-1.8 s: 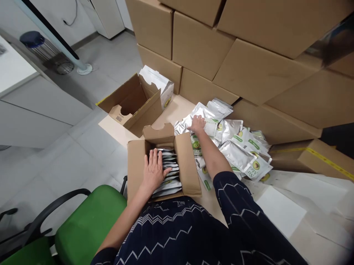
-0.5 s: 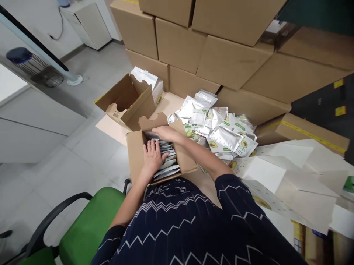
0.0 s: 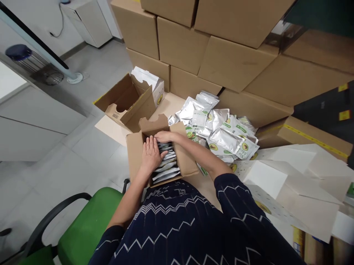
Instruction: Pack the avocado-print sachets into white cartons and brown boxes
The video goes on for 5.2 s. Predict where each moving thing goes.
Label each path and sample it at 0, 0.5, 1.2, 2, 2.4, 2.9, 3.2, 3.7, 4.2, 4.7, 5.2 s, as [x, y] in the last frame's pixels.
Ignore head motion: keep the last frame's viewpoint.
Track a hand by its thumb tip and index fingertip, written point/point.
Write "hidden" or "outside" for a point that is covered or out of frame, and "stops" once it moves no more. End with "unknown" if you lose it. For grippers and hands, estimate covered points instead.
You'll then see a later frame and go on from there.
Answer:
brown cardboard box: [161, 153] [161, 153] [161, 153] [161, 153] [161, 153] [161, 153] [161, 153] [162, 156] [155, 157] [151, 157] [151, 151]
spout pouch with white cap: [173, 120] [173, 120] [168, 116] [155, 132] [153, 138] [154, 141] [155, 140] [173, 147] [173, 147] [173, 147] hidden
right hand: [155, 141]/[156, 142] [181, 107]/[179, 106] [171, 118]/[169, 117] [158, 128]/[155, 127] [154, 134]/[152, 135] [156, 137]/[155, 138] [157, 137]/[157, 136] [177, 126]/[176, 122] [185, 160]/[186, 150] [179, 153]/[173, 141] [178, 160]/[173, 150]

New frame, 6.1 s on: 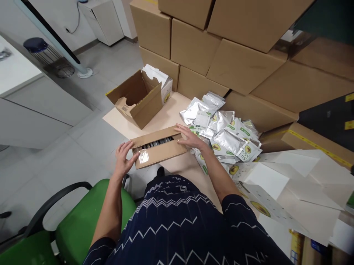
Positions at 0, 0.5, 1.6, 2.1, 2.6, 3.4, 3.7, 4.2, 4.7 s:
brown cardboard box: [158, 146] [156, 147] [145, 122] [141, 97] [142, 95] stops
brown box with yellow tape: [137, 99] [137, 99] [44, 90] [82, 142] [137, 145] [161, 141] [162, 135] [165, 140] [169, 142]
left hand: [138, 154]/[132, 142] [137, 154]/[138, 150] [63, 126]/[58, 115] [102, 170]/[100, 157] [129, 171]/[139, 161] [150, 171]/[153, 162] [147, 164]/[152, 155] [157, 163]/[155, 163] [162, 167]/[162, 166]
right hand: [176, 142]/[173, 128] [169, 161]/[161, 149] [152, 135]/[148, 122] [143, 108]/[143, 98] [165, 106]/[163, 111] [174, 145]/[172, 139] [173, 137]/[174, 121] [180, 121]/[177, 119] [197, 119]/[195, 115]

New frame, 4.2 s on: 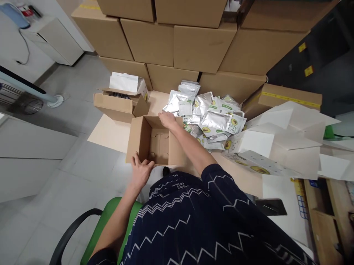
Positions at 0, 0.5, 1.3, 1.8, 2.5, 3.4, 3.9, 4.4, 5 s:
silver avocado-print sachet: [215, 121] [215, 121] [215, 121] [215, 118] [161, 149] [167, 160] stops
silver avocado-print sachet: hidden hidden hidden hidden [212, 122] [212, 122] [212, 121] [213, 120] [165, 130]
left hand: [154, 165]/[152, 165] [160, 166]/[160, 166] [163, 163]/[162, 162] [163, 163]/[163, 162] [163, 165]/[162, 160] [162, 162]/[160, 153] [164, 163]/[162, 156] stops
right hand: [163, 118]/[160, 117] [177, 111]/[175, 107] [208, 135]/[206, 131] [240, 113]/[234, 111] [158, 140]/[156, 141] [165, 160]/[164, 160] [214, 119]/[216, 119] [219, 122]/[222, 123] [177, 127]/[172, 127]

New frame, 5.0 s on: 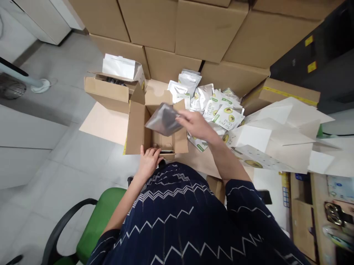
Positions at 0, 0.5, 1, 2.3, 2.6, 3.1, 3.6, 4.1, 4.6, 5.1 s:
silver avocado-print sachet: [164, 120] [160, 142] hidden [165, 147] [165, 147] hidden hidden hidden hidden hidden
silver avocado-print sachet: hidden hidden hidden [208, 109] [187, 90] [157, 138] [163, 147] stops
silver avocado-print sachet: hidden hidden hidden hidden hidden hidden hidden [211, 136] [211, 134] [218, 101]
left hand: [162, 157]/[161, 149] [162, 157]/[161, 149] [160, 154]/[158, 142] [160, 155]/[159, 144] [161, 155]/[159, 144] [161, 156]/[159, 145] [163, 156]/[155, 140] stops
right hand: [178, 118]/[172, 117] [163, 138]/[158, 139] unknown

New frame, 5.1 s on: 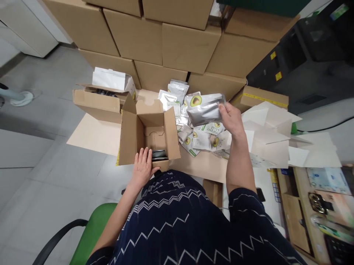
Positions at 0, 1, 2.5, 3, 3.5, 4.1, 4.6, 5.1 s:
silver avocado-print sachet: [205, 109] [152, 144] [160, 148] [160, 148] [160, 148] hidden hidden hidden
silver avocado-print sachet: hidden hidden [202, 139] [202, 138] [193, 108] [149, 141] [155, 143] [160, 144]
left hand: [158, 165]/[151, 150] [158, 165]/[151, 150] [159, 157]/[153, 146] [159, 158]/[153, 146] [160, 158]/[153, 147] [159, 158]/[153, 147] [159, 154]/[152, 144] [160, 154]/[154, 144]
right hand: [220, 105]/[219, 113] [146, 137]/[151, 138] [205, 146]/[204, 137] [207, 145]/[205, 138] [201, 118]/[197, 112] [156, 139]/[153, 140] unknown

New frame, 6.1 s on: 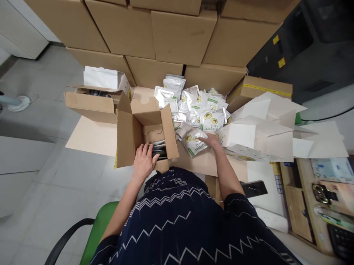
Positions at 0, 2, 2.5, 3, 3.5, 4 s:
silver avocado-print sachet: [195, 142] [157, 144] [156, 145] [157, 142] stops
silver avocado-print sachet: [212, 121] [212, 121] [212, 121] [212, 120] [207, 124] [191, 91]
right hand: [201, 138]/[203, 140] [153, 144]/[154, 145] [151, 144]/[150, 145] [211, 116]/[212, 112] [203, 126]/[202, 120] [193, 90]/[191, 88]

